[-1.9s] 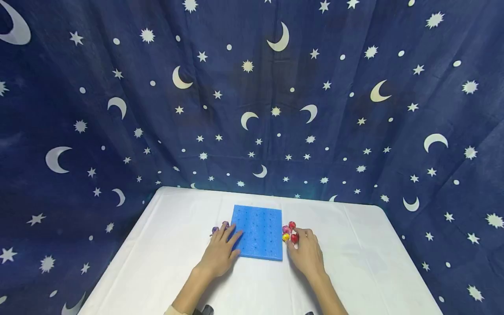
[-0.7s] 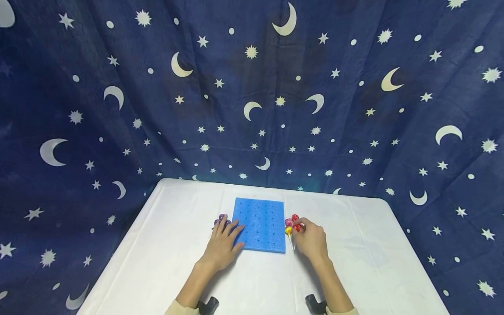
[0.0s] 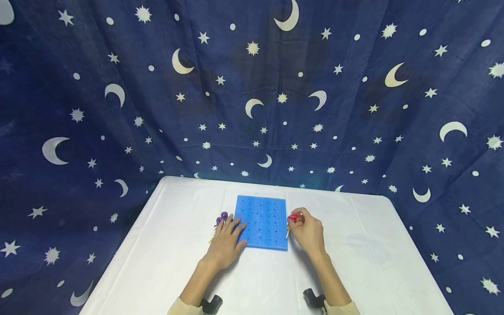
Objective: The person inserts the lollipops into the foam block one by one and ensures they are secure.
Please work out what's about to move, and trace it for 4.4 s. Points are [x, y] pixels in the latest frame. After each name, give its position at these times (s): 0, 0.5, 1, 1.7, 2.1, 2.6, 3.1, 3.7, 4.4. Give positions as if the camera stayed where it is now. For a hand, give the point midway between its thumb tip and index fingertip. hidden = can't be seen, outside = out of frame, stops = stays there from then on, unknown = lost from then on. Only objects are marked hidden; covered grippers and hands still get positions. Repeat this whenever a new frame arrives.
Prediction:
red lollipop: [293, 218] [288, 213] [285, 209] [284, 203] [281, 199] [279, 195] stops
right hand: [294, 218] [289, 214] [286, 210] [284, 203] [282, 200] [280, 196] stops

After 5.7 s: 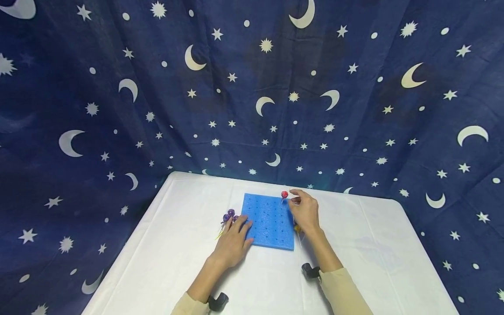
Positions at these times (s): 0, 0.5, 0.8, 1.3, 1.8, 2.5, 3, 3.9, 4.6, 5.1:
red lollipop: hidden hidden [304, 216] [304, 216] [304, 215] [305, 215] [306, 210] [298, 203] [289, 199] [285, 198]
right hand: [292, 197] [300, 203] [306, 208] [308, 214] [307, 215] [307, 216] [308, 210] [300, 204] [291, 200] [286, 198]

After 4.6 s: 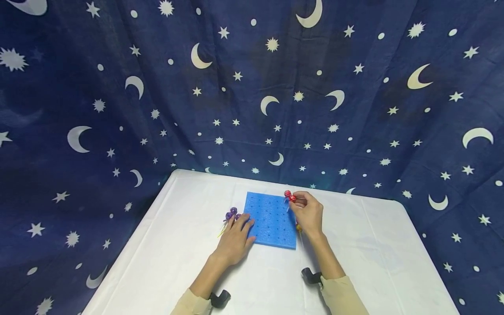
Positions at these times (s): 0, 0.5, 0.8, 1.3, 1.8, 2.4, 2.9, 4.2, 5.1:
red lollipop: [292, 199] [288, 197] [286, 196] [284, 194] [281, 193] stops
right hand: [294, 199] [289, 197] [287, 197] [286, 194] [283, 193] [282, 193] [281, 194] [281, 193] [301, 201]

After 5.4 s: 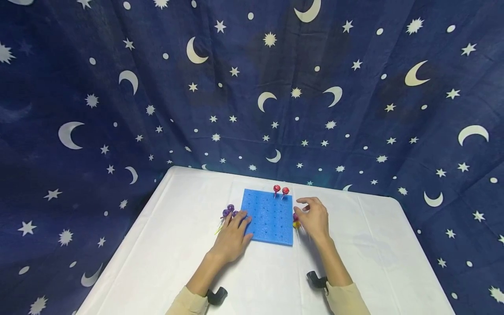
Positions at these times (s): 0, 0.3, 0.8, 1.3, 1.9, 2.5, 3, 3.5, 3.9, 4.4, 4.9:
pink-red lollipop: [296, 216] [296, 216] [297, 216] [297, 217] [298, 216] [301, 211] [302, 204] [298, 200] [295, 198] [291, 196] [288, 194]
right hand: [299, 205] [299, 211] [299, 214] [298, 215] [300, 215] [303, 210] [303, 203] [300, 200] [296, 199] [292, 196] [289, 195]

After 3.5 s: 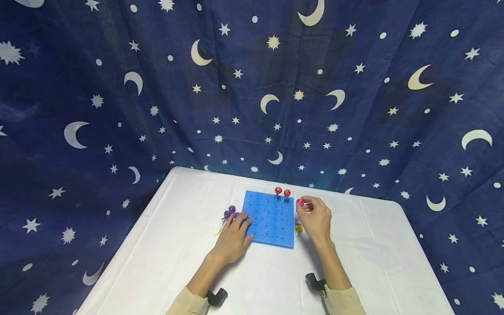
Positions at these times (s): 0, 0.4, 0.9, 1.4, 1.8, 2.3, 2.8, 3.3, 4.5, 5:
pink-red lollipop: [300, 202] [296, 200] [293, 198] [290, 196] [289, 196] stops
right hand: [302, 202] [298, 201] [294, 198] [291, 197] [290, 197] [289, 197] [288, 198] [287, 198] [297, 202] [300, 214]

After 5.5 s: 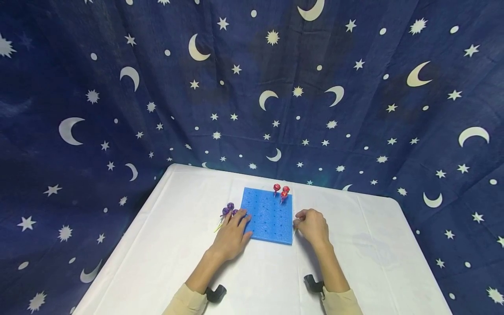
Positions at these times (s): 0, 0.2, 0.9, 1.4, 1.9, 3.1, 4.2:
yellow lollipop: [296, 225] [297, 225] [297, 222] [297, 217] [292, 213] [287, 202] [281, 196]
right hand: [299, 221] [300, 223] [299, 224] [298, 219] [294, 215] [288, 202] [283, 197]

